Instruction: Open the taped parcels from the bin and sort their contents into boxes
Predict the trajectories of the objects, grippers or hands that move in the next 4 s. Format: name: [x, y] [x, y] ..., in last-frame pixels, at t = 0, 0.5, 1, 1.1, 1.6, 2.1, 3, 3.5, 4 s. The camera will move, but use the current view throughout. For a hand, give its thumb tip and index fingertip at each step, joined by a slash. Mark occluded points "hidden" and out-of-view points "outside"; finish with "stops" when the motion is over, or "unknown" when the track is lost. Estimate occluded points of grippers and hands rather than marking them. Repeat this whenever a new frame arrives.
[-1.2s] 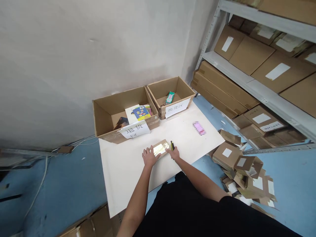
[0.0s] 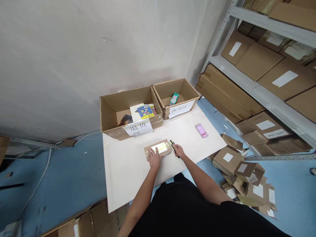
small taped cardboard parcel: [158, 149] [158, 150] [158, 150] [158, 150] [158, 150] [160, 150] [153, 153] [157, 152] [151, 155]
black and yellow utility knife: [174, 147] [174, 148] [179, 153] [177, 150] [176, 148] [175, 149] [169, 148] [166, 152] hidden
left hand: [161, 155]/[156, 147] [162, 155]/[157, 148] [162, 154]/[157, 147] [162, 154]/[157, 147] [161, 155]/[157, 148] [158, 151]/[154, 145] [149, 160]/[147, 155] [160, 162]/[153, 154] [148, 159]/[142, 151]
right hand: [173, 143]/[174, 148] [172, 144]/[174, 149] [176, 149]/[179, 154] [174, 147]/[178, 152] [172, 146]/[176, 150] [172, 150]/[175, 152] [167, 145]/[166, 148] [164, 148]/[164, 150] unknown

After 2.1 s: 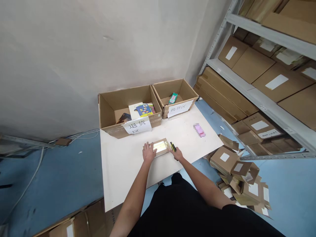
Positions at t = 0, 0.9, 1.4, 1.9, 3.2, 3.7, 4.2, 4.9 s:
small taped cardboard parcel: [158, 148] [151, 152] [155, 151] [150, 154] [159, 146] [159, 146] [165, 145] [166, 144]
black and yellow utility knife: [173, 147] [167, 147] [165, 150] hidden [162, 150] [173, 148] [178, 134] [183, 143]
left hand: [156, 149]/[153, 144] [147, 159]/[145, 154] [158, 160]/[152, 153] [146, 158]/[140, 150] [157, 156]/[154, 142] [159, 154]/[154, 142] [170, 155]/[162, 149] [166, 150]/[164, 144]
right hand: [170, 149]/[173, 151] [165, 143]/[164, 147] [162, 146]/[162, 149] unknown

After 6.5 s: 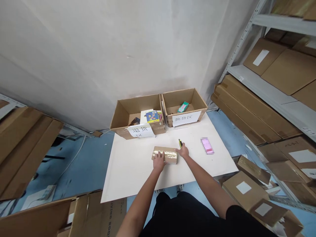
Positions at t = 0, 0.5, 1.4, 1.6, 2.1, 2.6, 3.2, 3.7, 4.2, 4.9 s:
small taped cardboard parcel: [165, 155] [165, 154] [165, 155] [162, 155] [158, 159] stops
black and yellow utility knife: [181, 144] [181, 156] [188, 157] [188, 154] [188, 157] stops
left hand: [166, 162]/[164, 151] [165, 161]/[163, 154] [161, 157]/[158, 149] [159, 158]/[153, 152] [156, 159]/[151, 160] [156, 159]/[152, 157] [150, 157]/[153, 158] [153, 164]/[158, 160] [155, 176]/[155, 173] [157, 176]/[157, 175]
right hand: [175, 149]/[180, 146] [179, 152]/[181, 157] [189, 156]/[190, 157] [182, 155]/[185, 151] [162, 153]/[165, 149] [161, 153]/[164, 147] [160, 159]/[167, 149] [170, 160]/[178, 154] [166, 157]/[164, 147] [159, 161]/[157, 153]

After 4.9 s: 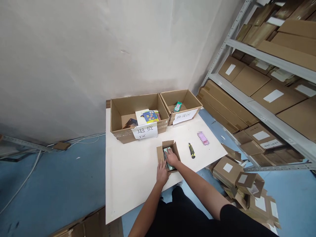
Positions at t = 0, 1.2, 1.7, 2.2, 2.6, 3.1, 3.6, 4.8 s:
small taped cardboard parcel: [168, 157] [152, 155] [136, 164] [133, 163] stops
green and white product box: [169, 159] [160, 152] [165, 155] [167, 154] [165, 153] [165, 151] [165, 153] [165, 155]
pink tumbler: hidden hidden hidden hidden hidden hidden [165, 153] [168, 145]
left hand: [170, 174]/[170, 172] [151, 171]/[152, 169] [139, 178]/[138, 174] [165, 157]/[166, 151] [162, 147]/[163, 144] [163, 155]/[164, 145] [164, 157]/[163, 145] [174, 145]/[162, 127]
right hand: [168, 159]/[164, 152] [162, 146]/[161, 138] [165, 159]/[166, 147] [168, 158]/[165, 147] [166, 158]/[167, 149] [165, 152]/[168, 145] [170, 151]/[168, 149] [170, 136]/[174, 133]

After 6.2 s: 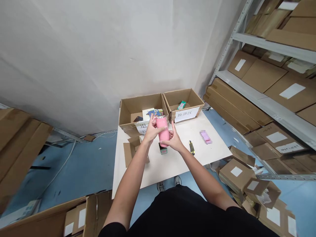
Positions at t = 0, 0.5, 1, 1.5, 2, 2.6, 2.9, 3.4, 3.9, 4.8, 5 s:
green and white product box: [163, 149] [163, 149] [164, 148] [163, 148] [164, 147] [164, 148] [164, 148] [164, 147] [162, 147] [165, 141] [170, 126]
pink tumbler: [163, 132] [166, 129] [158, 133] [158, 140] [162, 145] hidden hidden hidden hidden hidden hidden
left hand: [166, 126]/[152, 112] [168, 125]/[152, 113] [157, 130]/[152, 123] [159, 141]/[155, 134] [163, 149]/[163, 143] [162, 144]/[162, 142] [163, 144]/[163, 143] [162, 143]/[163, 137] [157, 148]/[160, 144] [162, 141]/[162, 136] [167, 126]/[166, 122]
right hand: [162, 141]/[172, 121] [167, 140]/[174, 121] [164, 146]/[166, 135] [165, 140]/[165, 148] [165, 143]/[165, 148] [163, 151]/[163, 145] [163, 150]/[163, 145] unknown

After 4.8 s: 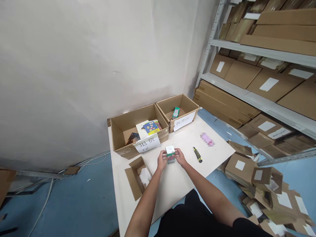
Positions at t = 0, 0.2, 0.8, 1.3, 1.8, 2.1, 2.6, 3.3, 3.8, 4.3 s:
small taped cardboard parcel: [140, 176] [140, 176] [140, 176] [140, 176] [143, 180] [149, 179] [201, 157] outside hidden hidden
green and white product box: [170, 154] [174, 136] [178, 105] hidden hidden hidden hidden hidden hidden hidden
left hand: [169, 156]/[167, 151] [172, 139]/[169, 134] [177, 107]/[174, 104] [162, 124]/[157, 120] [147, 188]/[145, 180] [152, 202]/[153, 192] [200, 177]/[202, 174] outside [295, 191]/[302, 184] [194, 223]/[190, 207]
right hand: [173, 155]/[174, 149] [176, 137]/[177, 133] [180, 105]/[179, 102] [175, 120]/[173, 113] [147, 178]/[141, 174] [161, 191]/[157, 186] [210, 177]/[208, 173] outside [304, 198]/[305, 185] [206, 201]/[200, 189]

